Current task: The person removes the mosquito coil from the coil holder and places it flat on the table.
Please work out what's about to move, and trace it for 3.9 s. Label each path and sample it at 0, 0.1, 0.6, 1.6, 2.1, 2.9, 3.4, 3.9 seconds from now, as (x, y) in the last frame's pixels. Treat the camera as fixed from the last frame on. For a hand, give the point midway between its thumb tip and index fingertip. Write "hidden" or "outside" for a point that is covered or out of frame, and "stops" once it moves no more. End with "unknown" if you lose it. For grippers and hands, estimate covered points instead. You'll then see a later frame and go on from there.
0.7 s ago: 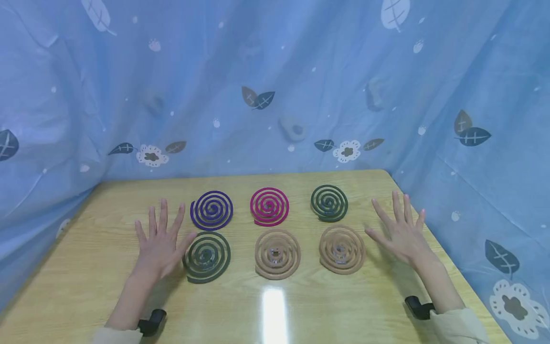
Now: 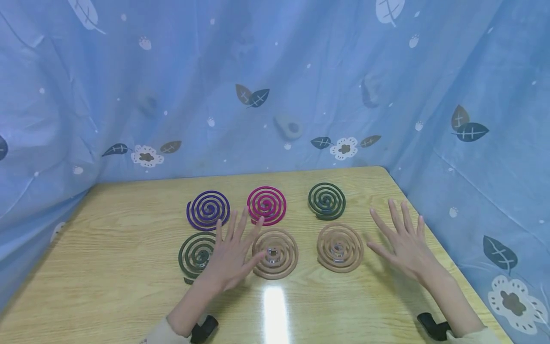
left hand: (265, 237) (275, 239) (313, 238) (331, 240) (328, 241) stops
right hand: (373, 228) (373, 230) (376, 236) (369, 237) (364, 241) (360, 243) stops

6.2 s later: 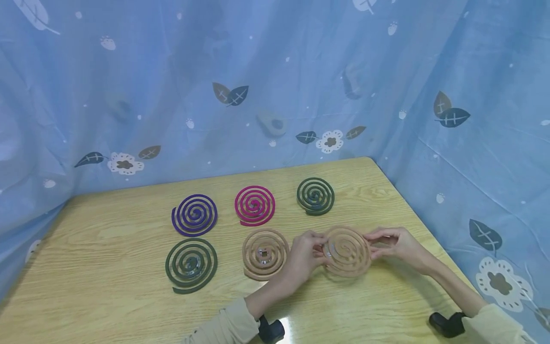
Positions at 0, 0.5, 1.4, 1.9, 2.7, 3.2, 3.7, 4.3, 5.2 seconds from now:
tan mosquito coil: (347, 251) (354, 261) (365, 266) (373, 263) stops
left hand: (332, 252) (340, 261) (355, 268) (360, 261) (361, 260) (361, 268) stops
right hand: (370, 248) (377, 256) (388, 260) (394, 258) (393, 253) stops

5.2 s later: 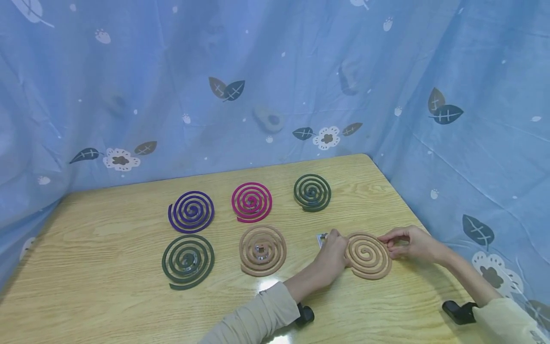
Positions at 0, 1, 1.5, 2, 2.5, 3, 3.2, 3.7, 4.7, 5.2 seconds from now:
left hand: (353, 262) (344, 209) (333, 185) (316, 180) (308, 186) (301, 191) (300, 192) (301, 195) (304, 191) (309, 192)
right hand: (387, 250) (369, 211) (356, 194) (341, 188) (339, 188) (336, 189) (335, 189) (333, 190) (336, 189) (341, 189)

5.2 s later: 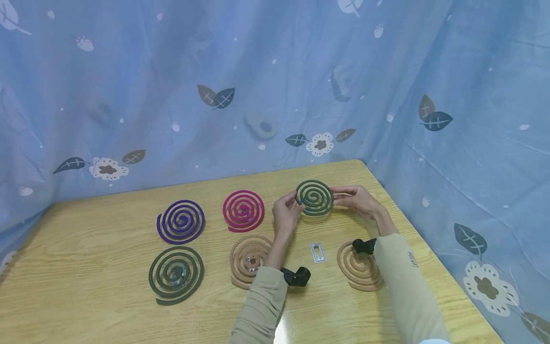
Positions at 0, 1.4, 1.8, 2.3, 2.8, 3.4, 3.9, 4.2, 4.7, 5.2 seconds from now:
dark green mosquito coil: (315, 198) (329, 206) (333, 207) (337, 208) stops
left hand: (302, 199) (317, 208) (321, 210) (325, 211) stops
right hand: (334, 196) (349, 203) (354, 204) (358, 206) (361, 208) stops

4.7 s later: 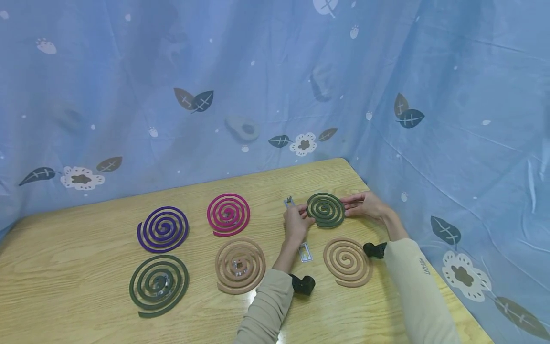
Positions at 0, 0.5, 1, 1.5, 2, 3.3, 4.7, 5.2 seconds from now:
left hand: (313, 213) (312, 212) (312, 213) (312, 214) (311, 213) (312, 215) (214, 268) (217, 268)
right hand: (346, 208) (345, 208) (345, 208) (344, 209) (344, 208) (338, 213) (268, 262) (262, 262)

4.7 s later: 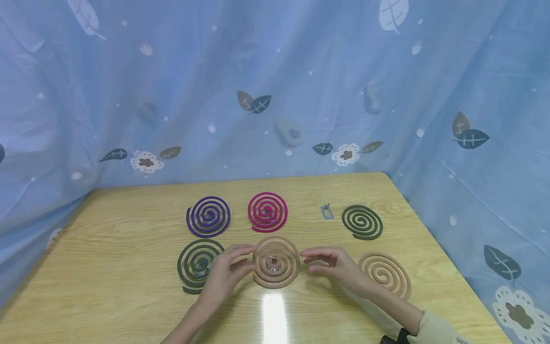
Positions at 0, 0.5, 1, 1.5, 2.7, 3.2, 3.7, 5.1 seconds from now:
left hand: (257, 261) (258, 261) (259, 260) (260, 260) (258, 262) (258, 263) (258, 264) (264, 270)
right hand: (307, 264) (301, 263) (299, 257) (299, 258) (296, 262) (296, 262) (298, 261) (306, 265)

